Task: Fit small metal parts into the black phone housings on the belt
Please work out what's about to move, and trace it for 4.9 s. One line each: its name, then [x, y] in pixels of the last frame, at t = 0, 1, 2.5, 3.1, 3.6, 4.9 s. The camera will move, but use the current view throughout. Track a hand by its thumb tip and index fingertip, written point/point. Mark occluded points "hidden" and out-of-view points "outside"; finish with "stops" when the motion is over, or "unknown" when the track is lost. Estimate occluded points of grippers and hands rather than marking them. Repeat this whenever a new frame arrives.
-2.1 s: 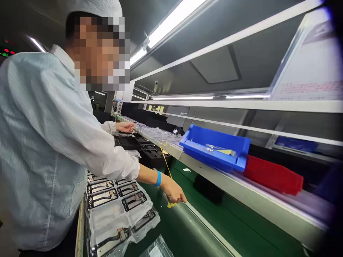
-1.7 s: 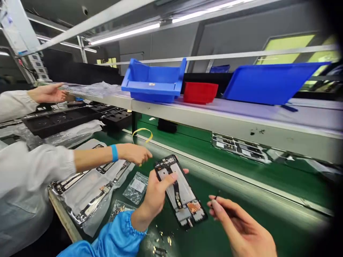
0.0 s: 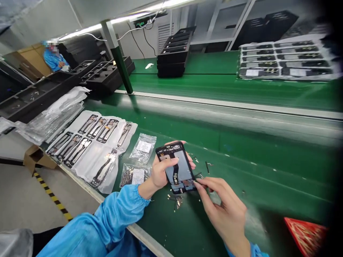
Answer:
black phone housing: [176, 168] [177, 171] [203, 194] [211, 196] [209, 195] [209, 192]
small black metal part: [194, 181] [200, 179] [212, 188] [217, 196] [212, 192] hidden
left hand: [180, 160]/[185, 144] [178, 166]/[173, 146] [193, 206]/[218, 194] [204, 220]/[227, 198] [201, 215]/[228, 203] [196, 208]/[230, 183]
right hand: [201, 185]/[200, 185] [199, 183]/[202, 182] [217, 192]/[218, 191] [220, 197]/[218, 200] [217, 195]/[216, 196] [214, 195]/[211, 197]

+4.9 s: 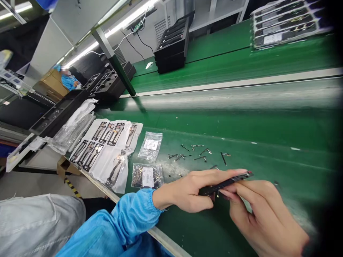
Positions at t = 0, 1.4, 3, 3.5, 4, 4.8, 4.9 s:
black phone housing: [222, 185] [178, 149] hidden hidden [181, 151] outside outside
small black metal part: hidden hidden hidden hidden hidden [228, 199] [216, 198]
left hand: [210, 204]/[247, 172] [179, 161]/[191, 140] unknown
right hand: [230, 188]/[224, 191] [224, 174]/[228, 177] unknown

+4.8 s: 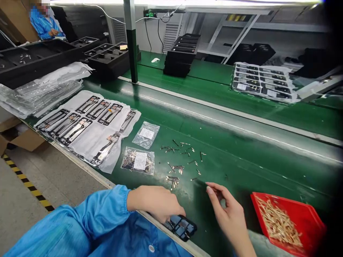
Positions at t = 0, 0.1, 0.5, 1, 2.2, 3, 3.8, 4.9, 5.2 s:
black phone housing: [176, 223] [174, 221] [168, 213] [168, 213] [168, 213] [168, 213] [170, 215] [168, 216] [178, 222]
small black metal part: [201, 181] [194, 180] [170, 169] [182, 164] [201, 194] [230, 206] [181, 213] [180, 212] hidden
left hand: [168, 217]/[177, 219] [170, 213]/[176, 211] [180, 148]/[177, 151] [186, 160]/[175, 167] [197, 195]/[192, 201] [200, 206]/[204, 198] [166, 231]/[175, 195] [166, 227]/[175, 201] [169, 231]/[174, 214]
right hand: [208, 190]/[207, 186] [199, 185]/[197, 182] [175, 169]/[175, 173] [185, 168]/[182, 168] [216, 207]/[212, 199] [226, 215]/[226, 207] [185, 214]/[184, 218] [184, 216]/[183, 213] [186, 220]/[184, 216]

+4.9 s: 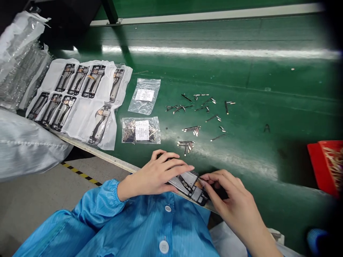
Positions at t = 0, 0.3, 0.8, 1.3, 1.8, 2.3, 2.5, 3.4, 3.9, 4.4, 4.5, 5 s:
black phone housing: [183, 184] [196, 190] [199, 192] [202, 195] [195, 186] [193, 184] [193, 184] [195, 182] [194, 180] [200, 186] [197, 188] [197, 190]
left hand: [182, 194]/[191, 168] [185, 199]/[190, 182] [197, 206]/[205, 169] [202, 220]/[209, 171] [196, 177]/[195, 166] [196, 175]/[195, 173] [195, 175]/[192, 176] [195, 176]/[192, 174] [183, 177]/[181, 183] [180, 182]/[194, 187] [179, 184]/[195, 189] [178, 185]/[193, 191]
right hand: [203, 181]/[202, 178] [207, 187]/[203, 181] [214, 183]/[209, 180] [223, 186]/[223, 184] [213, 186]/[212, 185] [208, 180]/[209, 182] [209, 181]/[212, 184] [211, 183]/[210, 186] [210, 186]/[209, 190] [207, 187]/[207, 184] [211, 193]/[208, 188] [218, 198]/[212, 195]

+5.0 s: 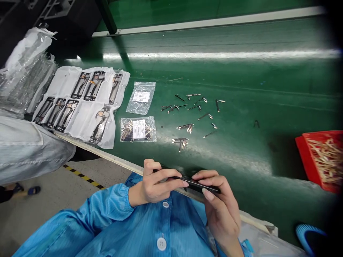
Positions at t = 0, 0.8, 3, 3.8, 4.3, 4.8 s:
black phone housing: [190, 183] [198, 65] outside stops
black phone housing: [94, 86] [94, 86] hidden hidden [284, 23] [305, 5]
left hand: [173, 179]/[186, 184] [190, 74]/[187, 56] unknown

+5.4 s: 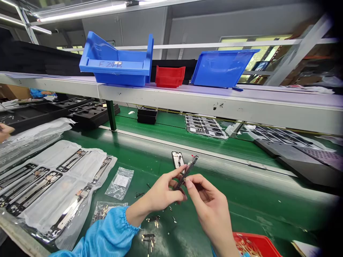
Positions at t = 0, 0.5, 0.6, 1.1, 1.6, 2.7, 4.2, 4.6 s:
black phone housing: [183, 175] [180, 187] [180, 186] [175, 187] [167, 180] [164, 177] [153, 174] [153, 172]
left hand: [186, 202]/[192, 170] [187, 183]/[194, 188] [188, 180]/[193, 187] [168, 169]/[178, 180] [164, 161]/[164, 154] [164, 162]/[163, 154] [151, 163]/[158, 149] [151, 161]/[158, 148]
right hand: [186, 181]/[184, 184] [184, 187]/[181, 189] [192, 186]/[187, 180] [191, 183]/[188, 180] [190, 190]/[184, 187] [189, 188]/[186, 186] [179, 180]/[177, 182] [177, 180]/[177, 183]

